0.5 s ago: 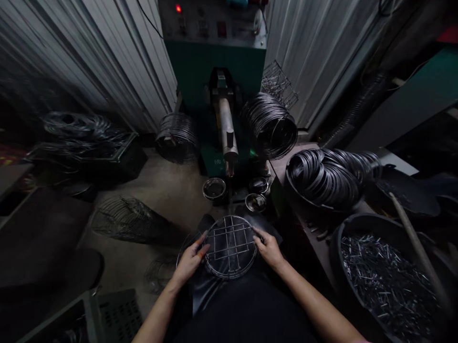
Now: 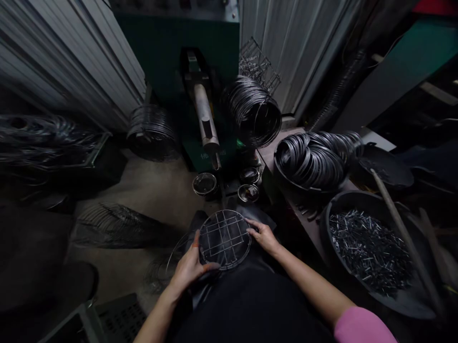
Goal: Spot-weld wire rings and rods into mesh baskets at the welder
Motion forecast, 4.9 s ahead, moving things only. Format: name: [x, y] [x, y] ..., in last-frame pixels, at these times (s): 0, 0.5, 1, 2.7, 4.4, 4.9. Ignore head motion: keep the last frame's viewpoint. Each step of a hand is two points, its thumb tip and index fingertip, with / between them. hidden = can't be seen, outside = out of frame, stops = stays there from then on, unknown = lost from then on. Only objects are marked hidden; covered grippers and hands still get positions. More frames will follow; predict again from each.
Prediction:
single wire ring: [189, 259] [150, 233] [209, 222] hidden hidden hidden
left hand: [216, 263]/[199, 230] [129, 233]/[129, 241] [173, 229]/[183, 232] unknown
right hand: [247, 230]/[243, 220] [249, 217]/[244, 216] [242, 222]/[239, 225] [235, 234]/[234, 222] unknown

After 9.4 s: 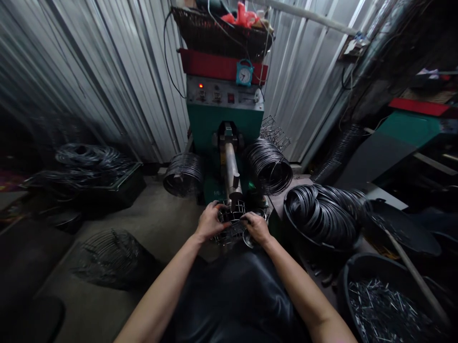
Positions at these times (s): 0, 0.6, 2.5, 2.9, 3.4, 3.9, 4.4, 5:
round wire mesh basket: [232, 223] [230, 219] [223, 234] [231, 249] [243, 230] [236, 226] [229, 236] [231, 233]
left hand: [228, 223]/[226, 208] [227, 215]/[225, 203] [220, 236]/[212, 223] [222, 263]/[221, 237] [258, 252]/[265, 224] [251, 240]/[258, 220] [223, 243]/[222, 222] [222, 240]/[225, 222]
right hand: [242, 221]/[239, 221] [240, 214]/[239, 211] [261, 265]/[259, 256] [236, 258]/[239, 251] unknown

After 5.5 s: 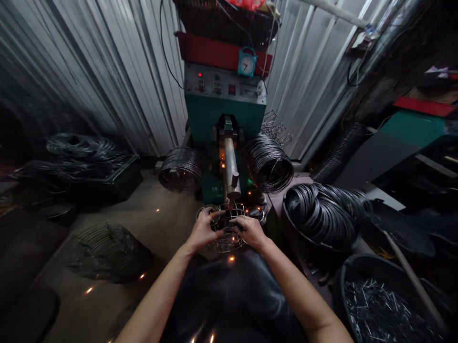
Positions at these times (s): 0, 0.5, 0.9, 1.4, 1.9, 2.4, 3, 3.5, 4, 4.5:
round wire mesh basket: [228, 229] [230, 217] [226, 215] [227, 216] [222, 214] [226, 241] [228, 233] [227, 228] [227, 221] [226, 215]
left hand: [220, 230]/[224, 213] [222, 220]/[222, 205] [219, 216]/[218, 201] [220, 215]/[218, 201] [218, 228]/[197, 211] [217, 253]/[216, 226] [218, 242]/[219, 220] [221, 235]/[220, 213] [223, 224]/[219, 205] [222, 215]/[217, 198]
right hand: [234, 228]/[228, 224] [241, 228]/[244, 222] [254, 241]/[253, 237] [264, 244]/[263, 242] [260, 272]/[259, 270] [239, 250]/[236, 242] [233, 243]/[225, 237] [233, 233]/[226, 232] [234, 221]/[227, 219] [245, 241]/[248, 237]

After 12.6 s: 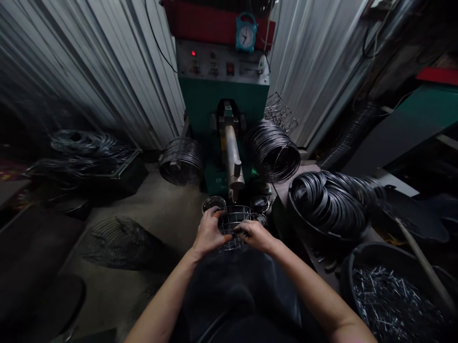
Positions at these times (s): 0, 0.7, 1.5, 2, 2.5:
round wire mesh basket: [235, 227] [232, 219] [234, 211] [232, 208] [229, 206]
left hand: [227, 234]/[225, 213] [228, 220]/[226, 203] unknown
right hand: [237, 235]/[232, 233] [237, 221]/[231, 220] [249, 224]/[251, 218] [270, 237]/[269, 236] [268, 264]/[262, 263]

